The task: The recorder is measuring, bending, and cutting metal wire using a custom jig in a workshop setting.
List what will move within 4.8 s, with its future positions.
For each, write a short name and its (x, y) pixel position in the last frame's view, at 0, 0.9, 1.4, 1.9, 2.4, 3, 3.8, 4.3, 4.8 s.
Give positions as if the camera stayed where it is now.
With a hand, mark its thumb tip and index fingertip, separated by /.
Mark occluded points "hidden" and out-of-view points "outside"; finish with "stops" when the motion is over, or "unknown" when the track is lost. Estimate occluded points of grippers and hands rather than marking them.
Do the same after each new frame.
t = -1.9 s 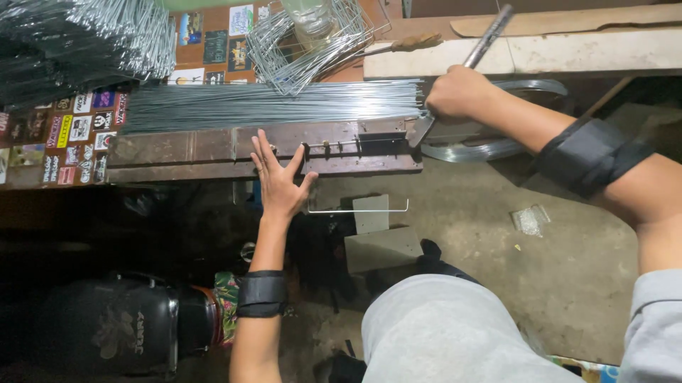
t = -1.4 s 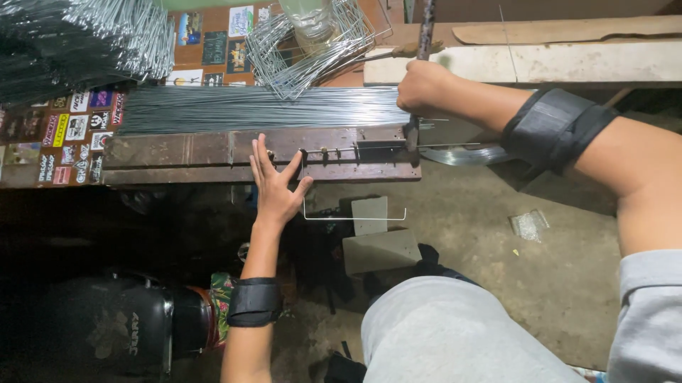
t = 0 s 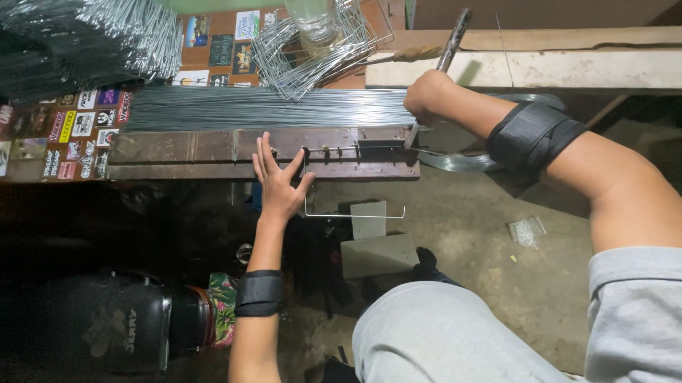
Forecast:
metal wire-bending lever tool: (438, 79) (478, 113) (479, 148) (471, 164) (474, 160) (473, 156) (436, 178) (448, 137) (448, 143)
wire bent into a rectangular frame: (358, 183) (359, 181) (358, 182) (354, 180) (356, 180) (360, 179) (358, 147) (377, 172) (381, 182)
left hand: (314, 175)/(303, 154) (315, 172)/(305, 152) (316, 171)/(306, 152) (317, 170)/(306, 151) (318, 169)/(306, 151) (320, 169)/(308, 150) (319, 152)/(312, 126) (343, 194)/(341, 174) (347, 208)/(351, 207)
right hand: (433, 117)/(431, 113) (451, 142)/(451, 135) (447, 156)/(454, 153) (438, 165)/(447, 160) (443, 162)/(452, 161) (445, 158)/(451, 156) (411, 177)/(405, 180) (404, 134)/(415, 131) (407, 141)/(412, 134)

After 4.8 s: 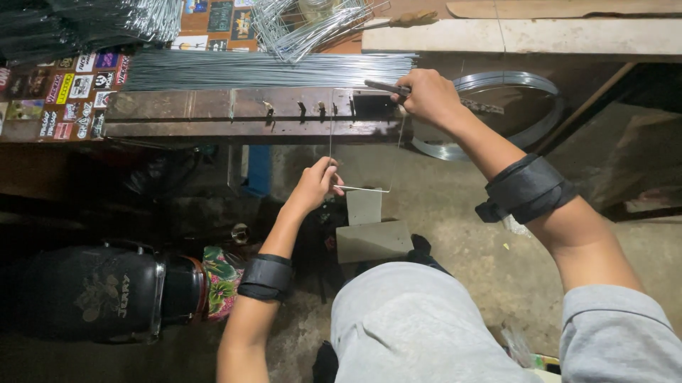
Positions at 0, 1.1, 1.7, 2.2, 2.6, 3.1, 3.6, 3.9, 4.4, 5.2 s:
metal wire-bending lever tool: (434, 98) (427, 105) (432, 114) (427, 112) (427, 111) (430, 119) (427, 118) (425, 119) (426, 122) (417, 148)
wire bent into a rectangular frame: (368, 140) (368, 144) (371, 148) (373, 148) (372, 149) (372, 151) (369, 153) (369, 155) stops
left hand: (334, 167)/(339, 167) (338, 172)/(343, 173) (341, 174)/(346, 176) (342, 175)/(348, 177) (344, 175)/(348, 178) (340, 173)/(343, 179) (332, 144)/(322, 126) (340, 134)/(333, 108) (341, 137)/(334, 114) (343, 138)/(335, 115)
right hand: (393, 96)/(399, 90) (401, 95)/(403, 89) (406, 99)/(407, 100) (408, 100)/(406, 102) (405, 98)/(406, 99) (408, 103)/(410, 104) (403, 104)/(403, 105) (405, 107)/(406, 106) (405, 110)/(404, 106) (394, 132)/(392, 125)

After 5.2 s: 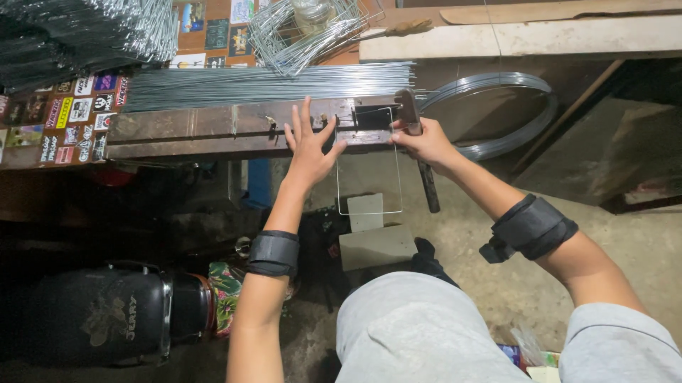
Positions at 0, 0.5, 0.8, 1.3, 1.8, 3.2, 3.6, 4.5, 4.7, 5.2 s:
metal wire-bending lever tool: (420, 151) (420, 154) (420, 152) (431, 144) (443, 115) (410, 52) (423, 57) (408, 47) (409, 48) (418, 48)
wire bent into a rectangular frame: (369, 163) (365, 165) (367, 164) (366, 165) (366, 167) (363, 174) (363, 177) (364, 172) stops
right hand: (395, 136)/(394, 129) (392, 143)/(389, 138) (391, 137)/(394, 132) (409, 131)/(413, 129) (424, 109)/(417, 105) (413, 83)/(417, 83) (427, 94)/(422, 90) (418, 87)/(417, 86) stops

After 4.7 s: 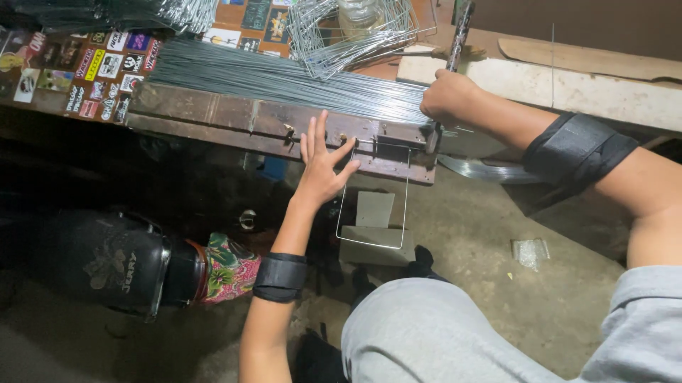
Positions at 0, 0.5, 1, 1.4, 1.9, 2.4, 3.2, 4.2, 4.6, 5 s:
metal wire-bending lever tool: (450, 77) (459, 78) (496, 101) (502, 139) (502, 161) (500, 163) (433, 204) (469, 202) (481, 208) (477, 191)
wire bent into a rectangular frame: (376, 195) (377, 194) (376, 192) (374, 188) (380, 186) (384, 183) (385, 180) (428, 169) (436, 195) (420, 184)
left hand: (358, 165)/(355, 143) (359, 166)/(355, 145) (361, 166)/(356, 144) (360, 161)/(355, 140) (365, 161)/(360, 137) (365, 159)/(361, 135) (361, 147)/(359, 133) (368, 146)/(378, 134) (379, 160)/(402, 137) (363, 169)/(380, 139)
right hand: (449, 120)/(445, 116) (451, 118)/(448, 117) (459, 120)/(464, 124) (467, 156)/(475, 149) (465, 161)/(474, 159) (464, 161)/(473, 159) (409, 188)/(408, 192) (441, 193)/(433, 190) (456, 205)/(445, 201) (447, 180)/(443, 181)

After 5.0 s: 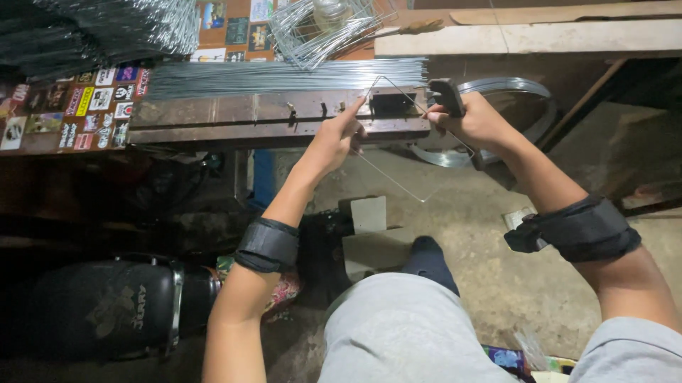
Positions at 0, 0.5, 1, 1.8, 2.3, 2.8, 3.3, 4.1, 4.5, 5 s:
metal wire-bending lever tool: (460, 122) (462, 80) outside (430, 45) (395, 71) (400, 48) (449, 23) (493, 91) (486, 110) (477, 116)
wire bent into a rectangular frame: (408, 138) (376, 135) outside outside hidden hidden hidden hidden hidden hidden
long thin metal wire: hidden hidden hidden hidden hidden hidden (280, 60) (452, 83) (443, 102) (418, 108)
left hand: (354, 130)/(364, 98) (328, 123)/(336, 105) outside (289, 21)/(282, 21) (282, 69)/(280, 62) (279, 71)/(277, 63) (283, 67)/(279, 48) (345, 90)/(352, 85) (318, 109)/(325, 104) (317, 119)/(318, 114)
right hand: (432, 117)/(429, 122) (430, 80)/(427, 76) outside (408, 53)/(397, 57) (375, 77)/(371, 74) (385, 55)/(378, 52) (428, 40)/(416, 24) (468, 95)/(453, 82) (463, 108)/(451, 98) (449, 112)/(441, 106)

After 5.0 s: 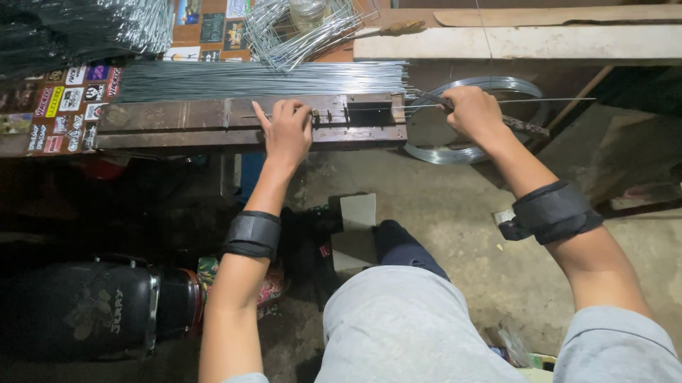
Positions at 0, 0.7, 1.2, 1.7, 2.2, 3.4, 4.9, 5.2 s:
metal wire-bending lever tool: (482, 115) (461, 112) (510, 81) (474, 39) (419, 46) (418, 50) (464, 105) (463, 118)
long thin metal wire: (418, 106) (401, 106) (402, 103) (400, 112) (398, 116) (394, 115) (397, 131) (392, 135)
left hand: (310, 119)/(310, 113) (330, 134)/(314, 105) (332, 137)/(315, 103) (331, 144)/(312, 109) (329, 148)/(311, 113) (329, 147)/(311, 112) (330, 136)/(311, 103) (329, 137)/(310, 104)
right hand: (451, 111)/(443, 104) (426, 107)/(425, 100) (490, 99)/(477, 80) (452, 84)/(458, 78) (414, 81)/(420, 79) (417, 87)/(415, 79) (433, 114)/(440, 111) (430, 122)/(439, 119)

